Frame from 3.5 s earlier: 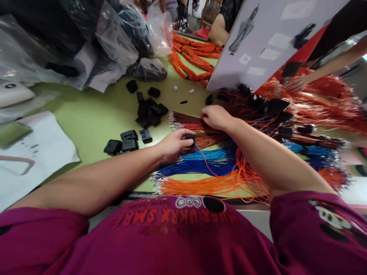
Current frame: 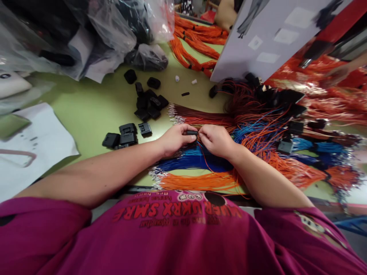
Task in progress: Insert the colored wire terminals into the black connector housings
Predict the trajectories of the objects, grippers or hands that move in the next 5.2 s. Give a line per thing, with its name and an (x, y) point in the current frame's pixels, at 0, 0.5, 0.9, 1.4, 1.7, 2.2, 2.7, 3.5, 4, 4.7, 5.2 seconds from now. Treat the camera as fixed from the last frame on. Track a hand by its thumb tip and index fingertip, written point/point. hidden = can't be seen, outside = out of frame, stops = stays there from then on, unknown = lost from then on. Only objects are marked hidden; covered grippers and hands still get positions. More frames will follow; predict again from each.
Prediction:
black connector housing: (192, 134) (249, 121) (294, 110) hidden hidden hidden hidden hidden hidden hidden hidden
black connector housing: (145, 129) (145, 129) (145, 129) (145, 129) (145, 129) (145, 129) (143, 130) (170, 171) (164, 162) (168, 168) (168, 168)
orange wire: hidden hidden hidden hidden hidden hidden (168, 187) (182, 173) stops
left hand: (197, 139)/(197, 133) (201, 143)/(200, 136) (197, 158)/(202, 147) (193, 169)/(192, 168) (184, 169)/(183, 167) (170, 183)/(174, 174) (147, 136)/(146, 120) (168, 186)/(180, 157) (168, 162)/(167, 145) (171, 169)/(177, 154) (171, 172)/(176, 155)

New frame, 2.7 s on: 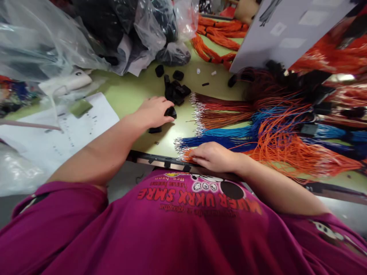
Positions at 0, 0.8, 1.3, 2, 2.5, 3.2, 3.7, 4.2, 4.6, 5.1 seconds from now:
black connector housing: (170, 113) (195, 139) (191, 132) (193, 138) stops
orange wire: (192, 157) (205, 142) (205, 142) (202, 144) (202, 146) stops
left hand: (173, 118)/(172, 106) (193, 151)/(203, 131) (194, 132)/(193, 121) (196, 138)/(200, 130) (196, 141)/(199, 130) (197, 150)/(200, 135) (199, 149)/(200, 133) stops
right hand: (192, 159)/(191, 162) (209, 143)/(205, 148) (209, 143)/(207, 151) (205, 146)/(206, 153) (205, 149)/(205, 154) (202, 149)/(203, 154) stops

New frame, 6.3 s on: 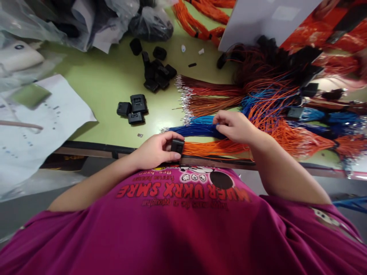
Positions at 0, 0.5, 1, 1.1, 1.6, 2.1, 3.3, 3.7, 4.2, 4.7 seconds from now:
black connector housing: (177, 146) (180, 147) (186, 131) (186, 131) (184, 130) stops
dark blue wire: (214, 126) (214, 122) (198, 131) (197, 134) (196, 137) (194, 135) (192, 136) (194, 135) (193, 136) (190, 136)
left hand: (180, 157)/(183, 141) (183, 156)/(185, 141) (191, 137)/(194, 122) (191, 137)/(194, 122) (192, 141)/(191, 124) (189, 136)/(189, 123) stops
right hand: (219, 128)/(213, 127) (221, 122)/(212, 123) (200, 130)/(198, 134) (203, 133)/(200, 137) (200, 137)/(199, 143) (197, 135)/(195, 140) (196, 138)/(199, 142) (199, 136)/(196, 142) (198, 136)/(197, 142) (194, 137)/(192, 140)

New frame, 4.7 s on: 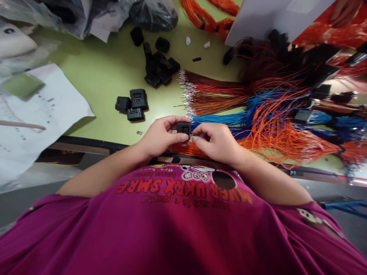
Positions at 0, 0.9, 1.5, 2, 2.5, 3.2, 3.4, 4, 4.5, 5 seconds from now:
black connector housing: (183, 129) (184, 133) (186, 134) (186, 133) (184, 131) (205, 101) (205, 105) (203, 109) (202, 111) (201, 112)
orange wire: hidden hidden hidden hidden (208, 146) (223, 132) (222, 131) (219, 130) (212, 129) (211, 129)
light blue wire: hidden hidden hidden hidden (209, 119) (218, 111) (218, 106) (213, 117) (211, 118) (209, 119)
left hand: (189, 138)/(189, 122) (191, 144)/(191, 126) (192, 145)/(192, 128) (192, 143)/(191, 126) (190, 140)/(189, 125) (209, 110)/(212, 95) (209, 112)/(211, 99) (207, 116)/(210, 104) (208, 120)/(208, 105) (209, 121)/(208, 107)
right hand: (196, 137)/(194, 140) (195, 139)/(195, 146) (194, 140)/(194, 146) (197, 140)/(194, 145) (212, 120)/(210, 122) (213, 113)/(221, 118) (219, 110)/(216, 106) (219, 119)/(217, 124) (215, 121)/(217, 126) (210, 122)/(209, 126)

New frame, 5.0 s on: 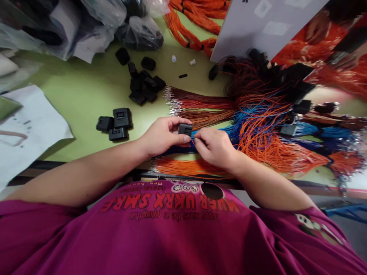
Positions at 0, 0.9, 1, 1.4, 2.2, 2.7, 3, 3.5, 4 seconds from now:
black connector housing: (185, 131) (185, 132) (185, 131) (185, 132) (182, 129) (186, 124) stops
orange wire: (195, 147) hidden hidden hidden (196, 151) (204, 147) (205, 148) (202, 148) (201, 148)
dark blue wire: hidden hidden hidden hidden (212, 163) (216, 150) hidden hidden hidden
brown wire: hidden hidden hidden hidden (207, 114) (197, 125) (197, 127) (195, 128) (192, 127)
left hand: (191, 140)/(192, 124) (193, 142)/(192, 126) (193, 142)/(191, 125) (192, 142)/(191, 127) (187, 138)/(188, 125) (190, 129)/(194, 115) (190, 128)/(194, 114) (190, 130)/(192, 115) (192, 130)/(191, 116)
right hand: (194, 141)/(194, 143) (193, 141)/(194, 145) (194, 140)/(194, 143) (194, 139)/(195, 143) (210, 116)/(207, 116) (199, 125)/(196, 128) (201, 127)/(200, 132) (201, 127)/(202, 134) (195, 127)/(194, 131)

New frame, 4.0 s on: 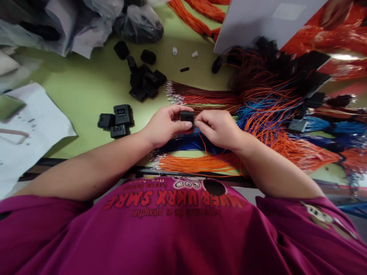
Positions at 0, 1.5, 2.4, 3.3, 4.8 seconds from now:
black connector housing: (187, 118) (189, 118) (190, 118) (194, 93) (192, 99)
orange wire: (204, 145) (204, 145) (203, 143) (210, 142) (208, 133)
dark red wire: hidden hidden hidden (236, 74) (202, 101)
left hand: (194, 127)/(194, 113) (195, 125)/(194, 113) (196, 126)/(196, 114) (201, 103)/(202, 93) (198, 103)/(197, 93)
right hand: (198, 124)/(197, 128) (199, 124)/(198, 128) (199, 125)/(198, 129) (247, 45)/(245, 71) (206, 103)/(206, 108)

